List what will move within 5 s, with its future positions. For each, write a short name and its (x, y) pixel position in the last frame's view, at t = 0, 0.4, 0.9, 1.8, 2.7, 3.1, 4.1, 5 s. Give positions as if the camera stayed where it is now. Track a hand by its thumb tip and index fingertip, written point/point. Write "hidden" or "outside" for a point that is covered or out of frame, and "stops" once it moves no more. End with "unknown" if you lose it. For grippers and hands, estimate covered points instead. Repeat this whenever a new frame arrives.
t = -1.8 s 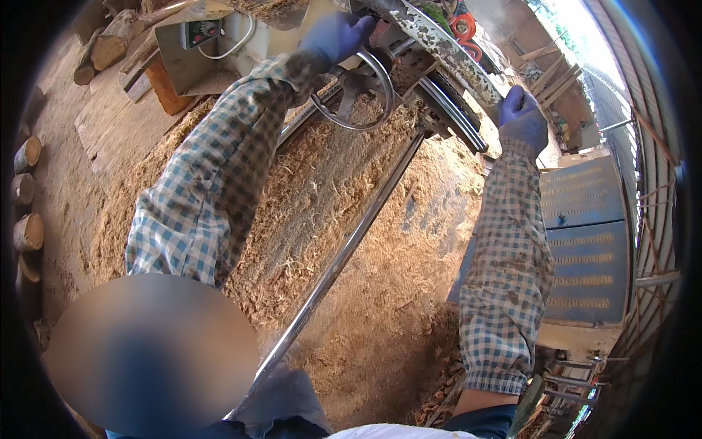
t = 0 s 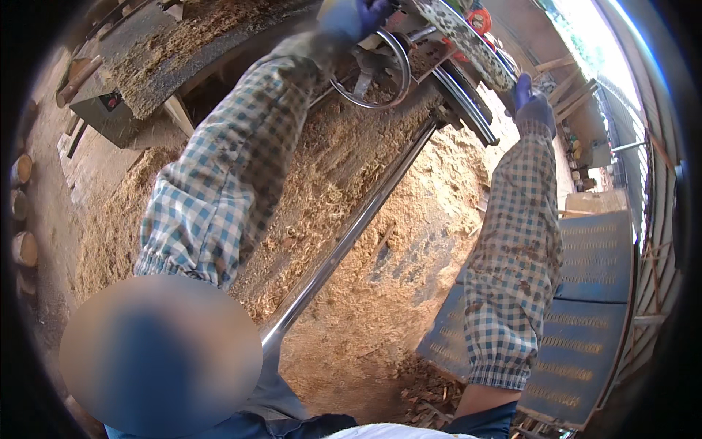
metal sawmill carriage with handle bar: (455, 31) (433, 18) (435, 68) (404, 116) (358, 145) (389, 264) (73, 388) (70, 326)
chrome handwheel: (369, 66) (375, 86) (281, 322) (281, 322) (281, 322) (232, 337) (128, 378) (128, 363)
left hand: outside/(375, 3) (419, 65)/(398, 71) (327, 100)/(325, 87) (150, 31)/(135, 30) (199, 230)/(191, 216) (319, 379)/(289, 365) (184, 432)/(169, 413) (92, 362)/(101, 335)
right hand: (519, 75)/(522, 95) (524, 104)/(518, 125) (542, 197)/(522, 204) (475, 334)/(471, 319) (448, 387)/(426, 362) (446, 397)/(430, 371) outside outside

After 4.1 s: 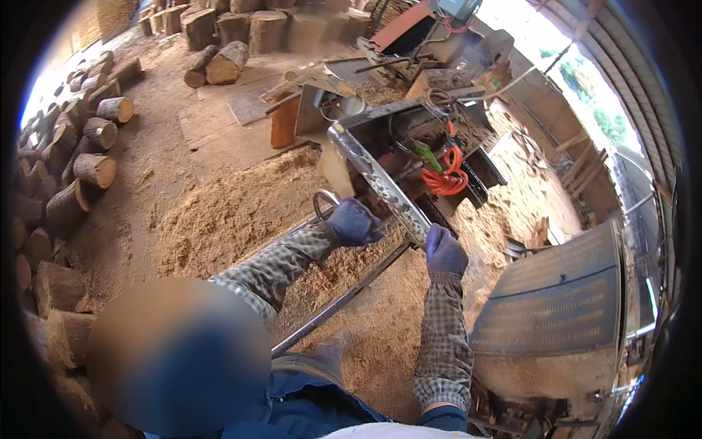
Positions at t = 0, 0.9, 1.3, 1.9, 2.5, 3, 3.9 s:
metal sawmill carriage with handle bar: (404, 148) (396, 145) (399, 149) (433, 140) (418, 153) (395, 142) (412, 169)
chrome handwheel: (332, 215) (334, 210) (349, 211) (363, 216) (359, 218) (335, 209) (335, 217)
left hand: (382, 229)/(371, 224) (357, 174)/(349, 178) (370, 182)/(362, 183) (384, 184)/(381, 188) (380, 187)/(372, 191) (362, 188)/(354, 187) (374, 245)/(375, 242)
right hand: (436, 232)/(442, 239) (428, 220)/(434, 222) (441, 216)/(442, 227) (478, 227)/(472, 237) (461, 240)/(467, 240) (433, 225)/(434, 228) (442, 238)/(446, 242)

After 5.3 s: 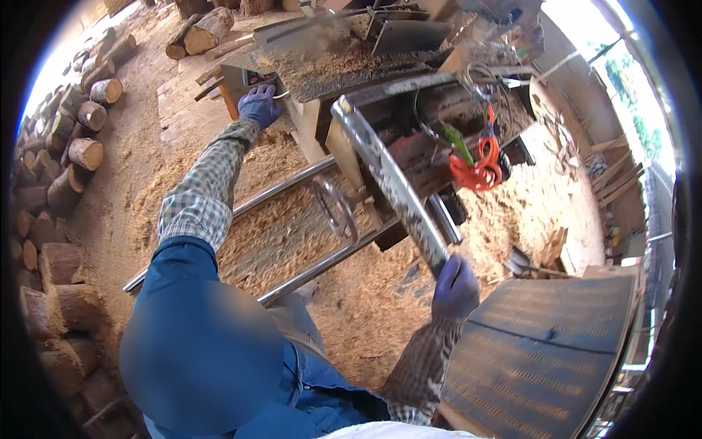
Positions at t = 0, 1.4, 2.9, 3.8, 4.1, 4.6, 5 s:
metal sawmill carriage with handle bar: (422, 143) (424, 134) (227, 185) (271, 173) (302, 151) (347, 121) (384, 109)
chrome handwheel: (335, 210) (334, 213) (159, 252) (137, 255) stops
left hand: (277, 104)/(269, 87) (356, 188)/(351, 180) (230, 257)/(218, 246) (200, 231)/(199, 210) (200, 237)/(201, 231) (205, 250)/(198, 252) (203, 255)/(192, 254)
right hand: (455, 257)/(455, 260) (469, 247)/(463, 263) (268, 304)/(289, 305) (308, 290)/(331, 299) (344, 267)/(365, 278) (398, 223)/(412, 239) (439, 194)/(446, 209)

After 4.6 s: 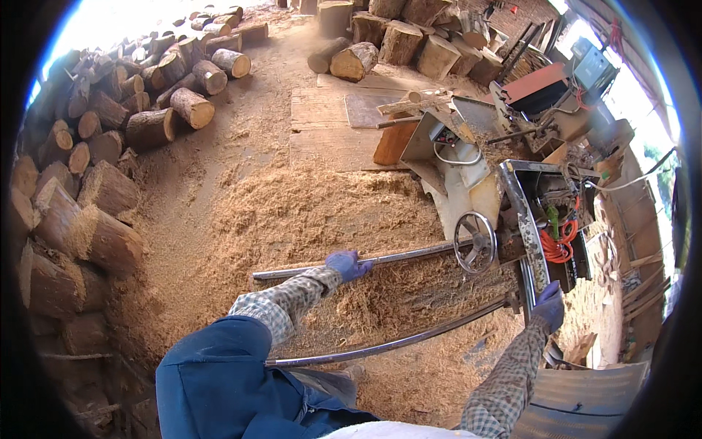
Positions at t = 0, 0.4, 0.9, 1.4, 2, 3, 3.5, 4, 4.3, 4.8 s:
metal sawmill carriage with handle bar: (540, 214) (550, 212) (563, 207) (572, 205) (577, 205) (573, 206) (560, 210) (537, 222) (523, 238) (484, 224)
chrome handwheel: (474, 243) (474, 243) (474, 243) (474, 243) (474, 243) (474, 243) (474, 243) (495, 261) (455, 272) (383, 277)
left hand: (372, 266)/(352, 264) (366, 269)/(346, 264) (366, 265)/(345, 261) (362, 263)/(344, 259) (352, 264)/(340, 259) (359, 268)/(340, 263) (376, 265)/(358, 262) (495, 269)/(500, 253) (464, 274)/(456, 259) (427, 250)/(417, 240)
right hand: (555, 282)/(551, 295) (568, 272)/(564, 283) (583, 259)/(581, 270) (591, 254)/(589, 263) (599, 244)/(597, 255) (591, 248)/(588, 263) (576, 261)/(570, 278) (540, 276)/(535, 291) (510, 289)/(508, 306) (467, 297)/(471, 314)

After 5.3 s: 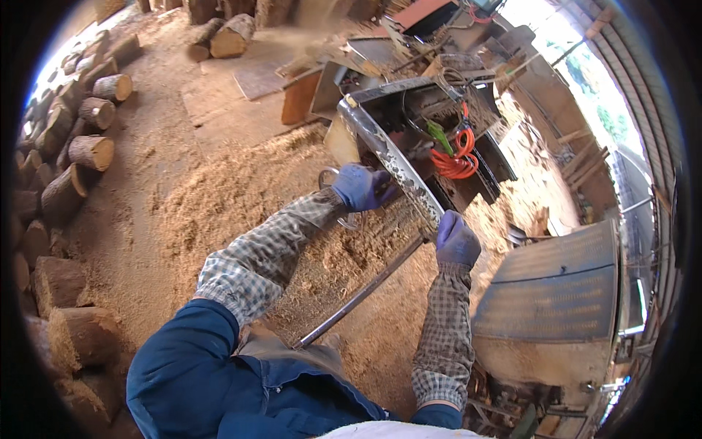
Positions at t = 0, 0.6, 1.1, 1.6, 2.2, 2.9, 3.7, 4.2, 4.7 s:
metal sawmill carriage with handle bar: (411, 137) (427, 139) (447, 126) (466, 118) (486, 117) (501, 116) (496, 108) (497, 118) (492, 135)
chrome handwheel: (339, 198) (355, 178) (395, 160) (429, 146) (459, 138) (475, 128) (501, 114) (372, 224) (372, 224)
left hand: (392, 190)/(383, 185) (419, 180)/(405, 178) (441, 161)/(433, 156) (465, 143)/(457, 137) (477, 123)/(468, 120) (498, 119)/(495, 117) (493, 146)/(485, 139) (453, 218)/(451, 218) (366, 303)/(360, 305)
right hand: (447, 217)/(452, 220) (468, 205)/(467, 216) (485, 187)/(488, 189) (502, 164)/(504, 167) (508, 140)/(509, 147) (520, 128)/(524, 133) (520, 138)/(519, 151) (516, 147)/(514, 158) (510, 167)/(508, 176)

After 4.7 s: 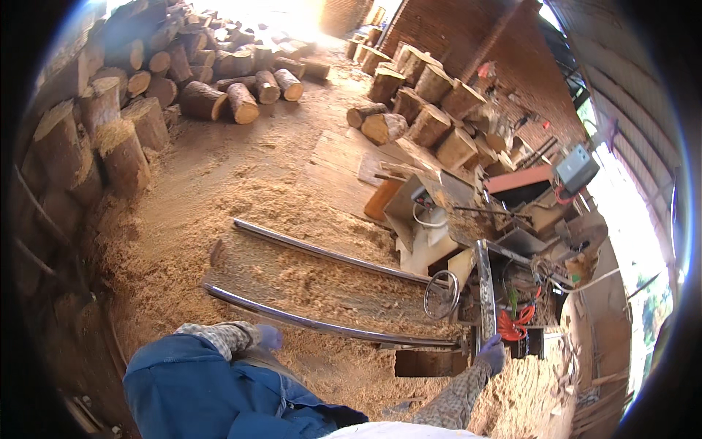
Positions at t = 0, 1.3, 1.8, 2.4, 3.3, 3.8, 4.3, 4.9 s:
metal sawmill carriage with handle bar: (499, 296) (453, 306) (445, 326) (404, 352) (367, 345) (348, 359) (341, 361) (346, 366)
left hand: (282, 348)/(278, 347) (170, 241)/(168, 242) (208, 201)/(203, 205) (277, 174)/(271, 175) (390, 228)/(387, 230) (414, 232)/(410, 234) (417, 229)/(413, 232) (434, 242)/(432, 246)
right hand: (499, 334)/(494, 347) (453, 338)/(453, 355) (433, 396)/(423, 400) (355, 414)/(354, 419) (318, 357)/(315, 378) (290, 365)/(276, 389) (278, 373)/(266, 388) (275, 372)/(265, 388)

